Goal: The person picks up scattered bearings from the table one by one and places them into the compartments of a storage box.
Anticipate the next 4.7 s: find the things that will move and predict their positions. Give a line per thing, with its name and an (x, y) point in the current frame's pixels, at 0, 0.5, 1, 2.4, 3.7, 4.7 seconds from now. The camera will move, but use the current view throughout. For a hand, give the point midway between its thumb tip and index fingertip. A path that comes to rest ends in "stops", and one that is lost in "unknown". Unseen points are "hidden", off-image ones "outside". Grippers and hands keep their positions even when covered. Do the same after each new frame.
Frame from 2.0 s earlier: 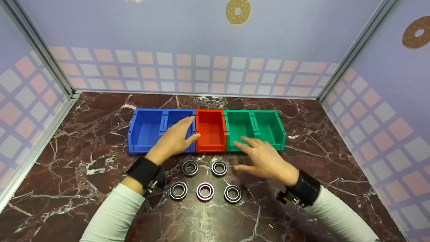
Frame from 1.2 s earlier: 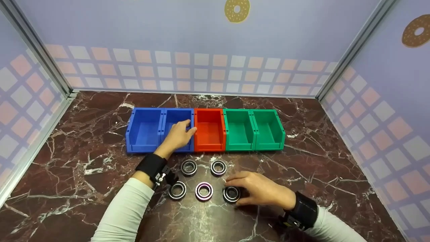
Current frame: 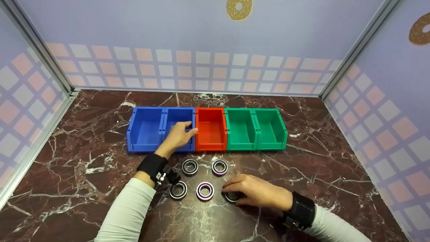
black and silver ball bearing: (232, 194) (232, 193) (234, 192) (245, 164) (259, 131) (267, 123)
right hand: (227, 195) (228, 195) (230, 194) (238, 165) (252, 134) (260, 124)

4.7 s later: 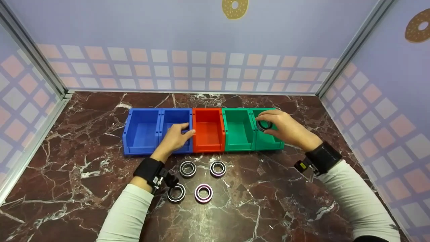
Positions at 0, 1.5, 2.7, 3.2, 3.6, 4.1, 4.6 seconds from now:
black and silver ball bearing: (265, 122) (265, 124) (264, 129) (263, 132) stops

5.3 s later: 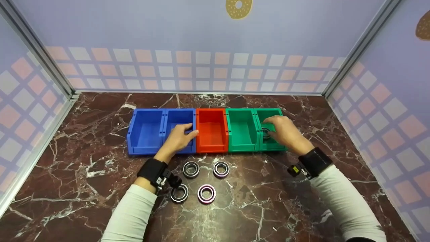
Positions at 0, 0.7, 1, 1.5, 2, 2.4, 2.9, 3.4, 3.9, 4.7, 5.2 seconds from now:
right hand: (263, 125) (247, 133) (235, 144) (221, 166) (218, 173) stops

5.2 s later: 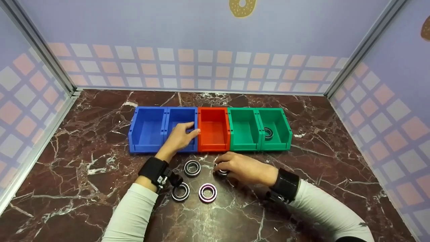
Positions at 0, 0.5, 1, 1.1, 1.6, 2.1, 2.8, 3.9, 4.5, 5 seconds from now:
black and silver ball bearing: (223, 169) (225, 164) (228, 157) (228, 156) (232, 147) (236, 137) (242, 127) (243, 127) (242, 128) (241, 130)
right hand: (218, 170) (220, 166) (224, 158) (224, 157) (227, 148) (230, 141) (235, 128) stops

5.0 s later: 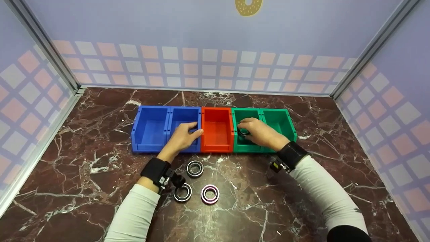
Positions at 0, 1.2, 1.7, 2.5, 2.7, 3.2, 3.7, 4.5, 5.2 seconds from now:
right hand: (238, 131) (241, 135) (242, 135) (242, 134) (242, 133) (242, 133) (229, 156) (212, 195) (208, 198)

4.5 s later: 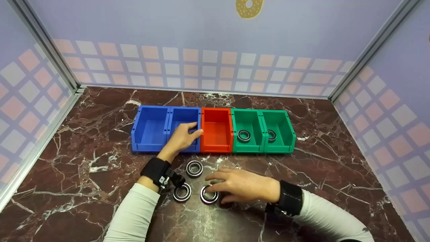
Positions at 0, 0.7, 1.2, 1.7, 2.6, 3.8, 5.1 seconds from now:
purple-tinted ball bearing: (210, 194) (209, 194) (209, 195) (209, 195) (207, 194) (211, 176) (210, 148)
right hand: (212, 194) (208, 198) (205, 197) (204, 198) (203, 196) (208, 178) (206, 150)

